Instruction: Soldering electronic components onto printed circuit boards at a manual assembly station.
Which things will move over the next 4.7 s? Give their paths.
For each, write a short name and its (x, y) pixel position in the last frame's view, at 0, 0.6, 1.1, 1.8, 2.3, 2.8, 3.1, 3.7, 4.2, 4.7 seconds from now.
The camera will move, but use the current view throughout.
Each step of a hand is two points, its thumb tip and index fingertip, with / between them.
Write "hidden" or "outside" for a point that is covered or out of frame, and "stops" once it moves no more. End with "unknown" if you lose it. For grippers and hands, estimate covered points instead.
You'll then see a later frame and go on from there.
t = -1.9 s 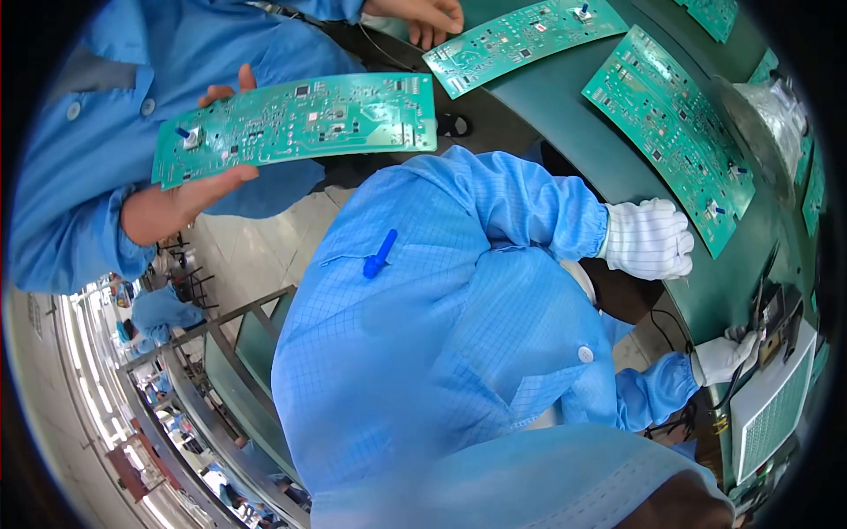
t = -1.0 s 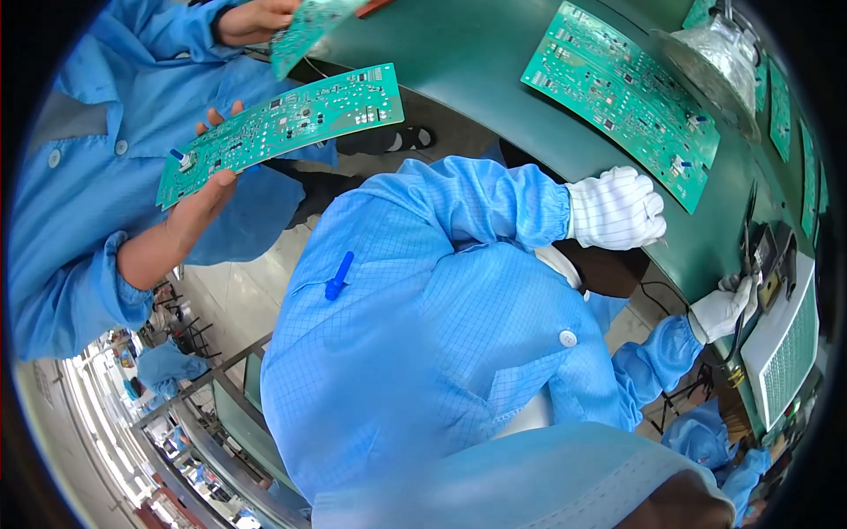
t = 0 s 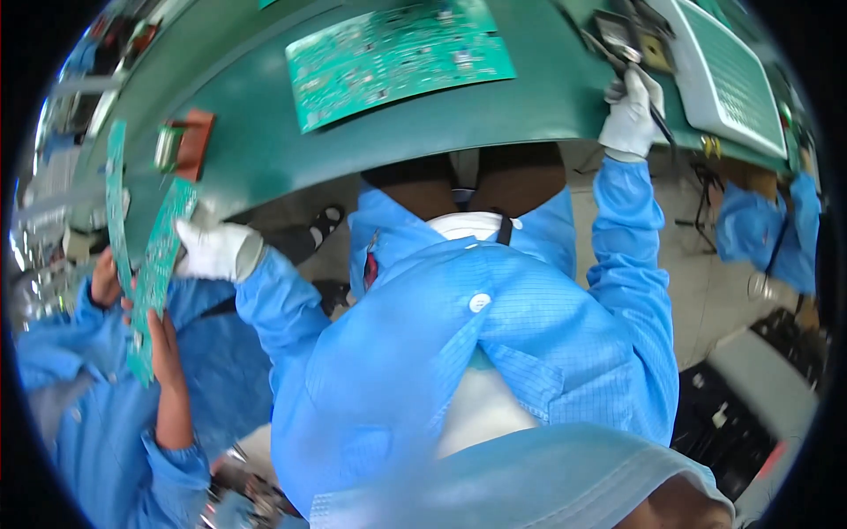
long green circuit board with blue knob: (157, 271) (481, 113) (485, 135) (468, 44) (467, 52) (483, 65) (483, 66) (521, 84) (528, 84) (552, 97)
soldering iron with black cord: (635, 85) (691, 52) (659, 28) stops
left hand: (181, 213)/(172, 220) (414, 181)/(404, 156) (445, 166)/(446, 142) (360, 70)/(361, 68) (359, 79)/(361, 78) (363, 78)/(361, 69) (362, 78)/(359, 69) (370, 82)/(373, 68) (374, 79)/(373, 71) (398, 90)/(392, 66)
right hand: (643, 80)/(641, 75) (687, 48)/(685, 47) (595, 83)/(592, 61) (609, 64)/(591, 59) (609, 69)/(589, 62) (628, 83)/(608, 70) (617, 85)/(602, 82) (650, 102)/(620, 100) (658, 106)/(628, 100) (669, 119)/(646, 107)

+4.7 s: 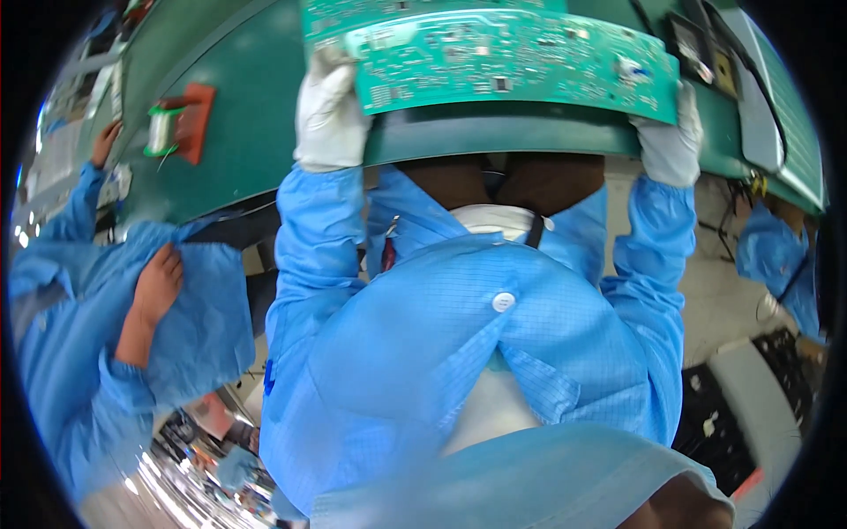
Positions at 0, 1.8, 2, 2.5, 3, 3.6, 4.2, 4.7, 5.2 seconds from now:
long green circuit board with blue knob: (513, 60) outside outside outside outside outside outside stops
left hand: (341, 72)/(337, 46) outside outside (224, 6)/(236, 4) (214, 17)/(222, 14) (222, 25)/(221, 21) (210, 24)/(211, 25) (221, 28)/(219, 26) (221, 26)/(216, 26)
right hand: (679, 88)/(650, 73) outside outside outside outside outside outside outside outside

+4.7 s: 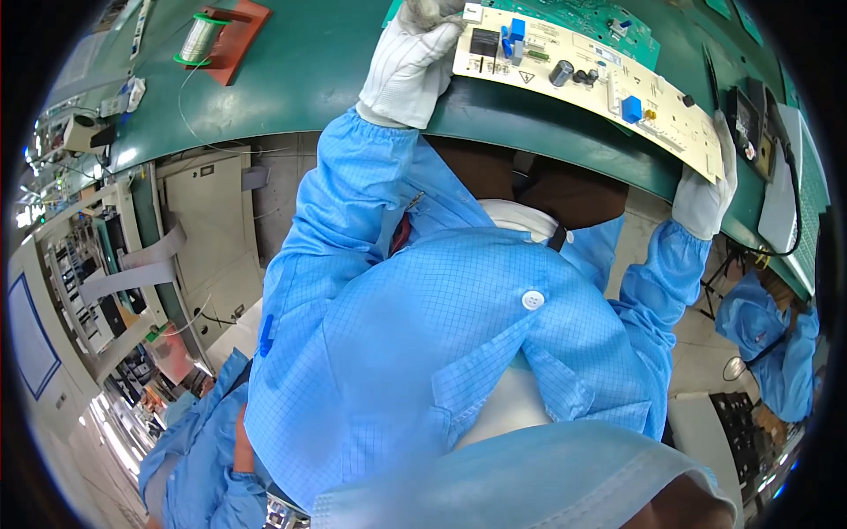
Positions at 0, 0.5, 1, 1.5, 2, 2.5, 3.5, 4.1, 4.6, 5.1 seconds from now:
long green circuit board with blue knob: (602, 77) (602, 76) (599, 71) (604, 69) (609, 68) (609, 64) (602, 48) stops
left hand: (455, 32)/(434, 10) (461, 30)/(435, 11) (471, 38)/(446, 21) (465, 29)/(439, 10) (440, 24)/(413, 6) (438, 7)/outside (421, 3)/outside outside outside (429, 1)/(423, 2)
right hand: (712, 142)/(715, 117) (718, 141)/(725, 117) (713, 139)/(729, 113) (706, 140)/(734, 117) (707, 138)/(740, 119) (708, 130)/(738, 107) (728, 147)/(704, 130) (735, 147)/(702, 145) (740, 154)/(705, 135) (738, 149)/(704, 136)

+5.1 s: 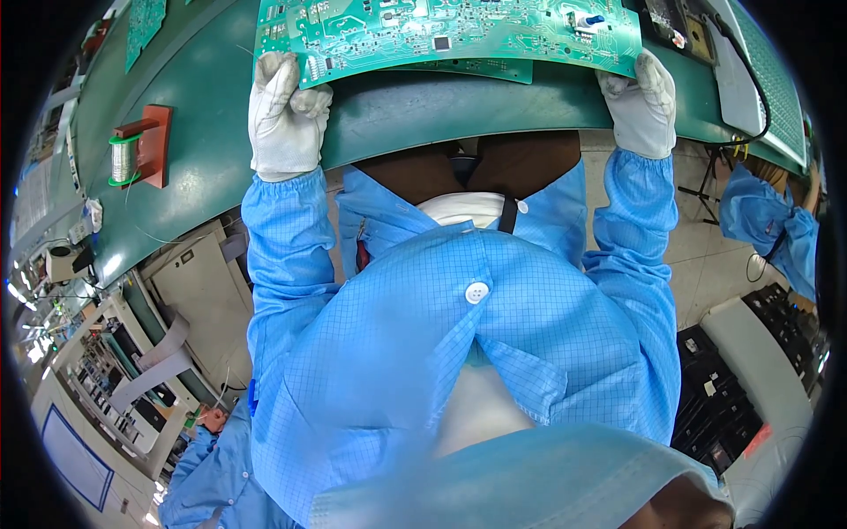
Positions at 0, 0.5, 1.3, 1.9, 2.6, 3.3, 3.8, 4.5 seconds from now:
long green circuit board with blue knob: (455, 24) (458, 27) (463, 31) (464, 34) (469, 51) (461, 29) stops
left hand: (285, 67)/(281, 69) (289, 70)/(281, 77) (296, 83)/(279, 85) (301, 84)/(278, 97) (293, 89)/(268, 85) (289, 83)/(277, 78) (293, 75)/(284, 75) (293, 71)/(286, 71)
right hand: (644, 55)/(607, 59) (646, 58)/(616, 61) (648, 60)/(619, 59) (647, 63)/(620, 65) (649, 84)/(629, 44) (645, 64)/(613, 51) (650, 62)/(611, 53) (646, 68)/(610, 57)

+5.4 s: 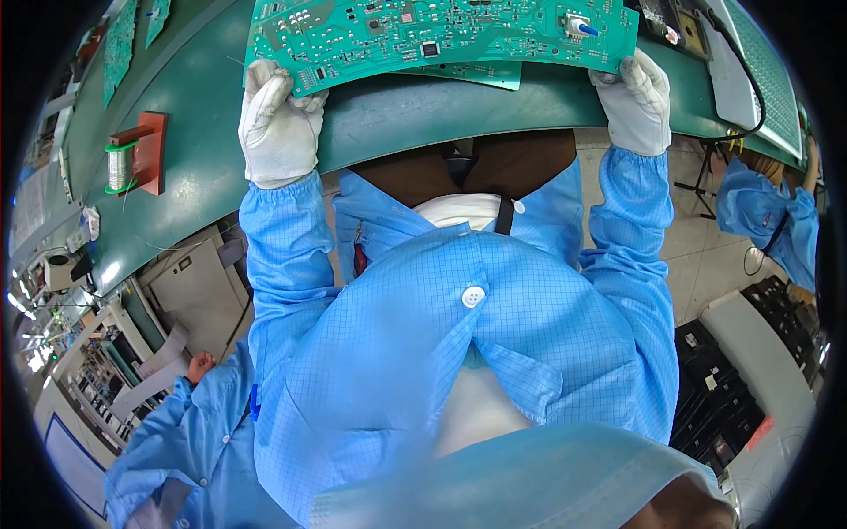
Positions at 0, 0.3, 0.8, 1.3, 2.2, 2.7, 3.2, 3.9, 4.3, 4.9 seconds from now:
long green circuit board with blue knob: (445, 26) (448, 26) (455, 29) (463, 33) (505, 39) (552, 53) (597, 66) (611, 72) (592, 67) (589, 63)
left hand: (282, 77)/(265, 87) (284, 83)/(268, 88) (295, 87)/(271, 91) (304, 89)/(277, 98) (341, 88)/(309, 97) (390, 96)/(356, 101) (446, 99)/(407, 89) (468, 108)/(427, 98) (442, 103)/(401, 96) (434, 103)/(394, 95)
right hand: (638, 63)/(599, 49) (637, 56)/(602, 53) (642, 59)/(612, 59) (645, 58)/(619, 57) (669, 76)/(647, 63) (690, 93)/(674, 79) (716, 117)/(702, 96) (718, 111)/(704, 99) (709, 106)/(696, 98) (707, 104)/(692, 88)

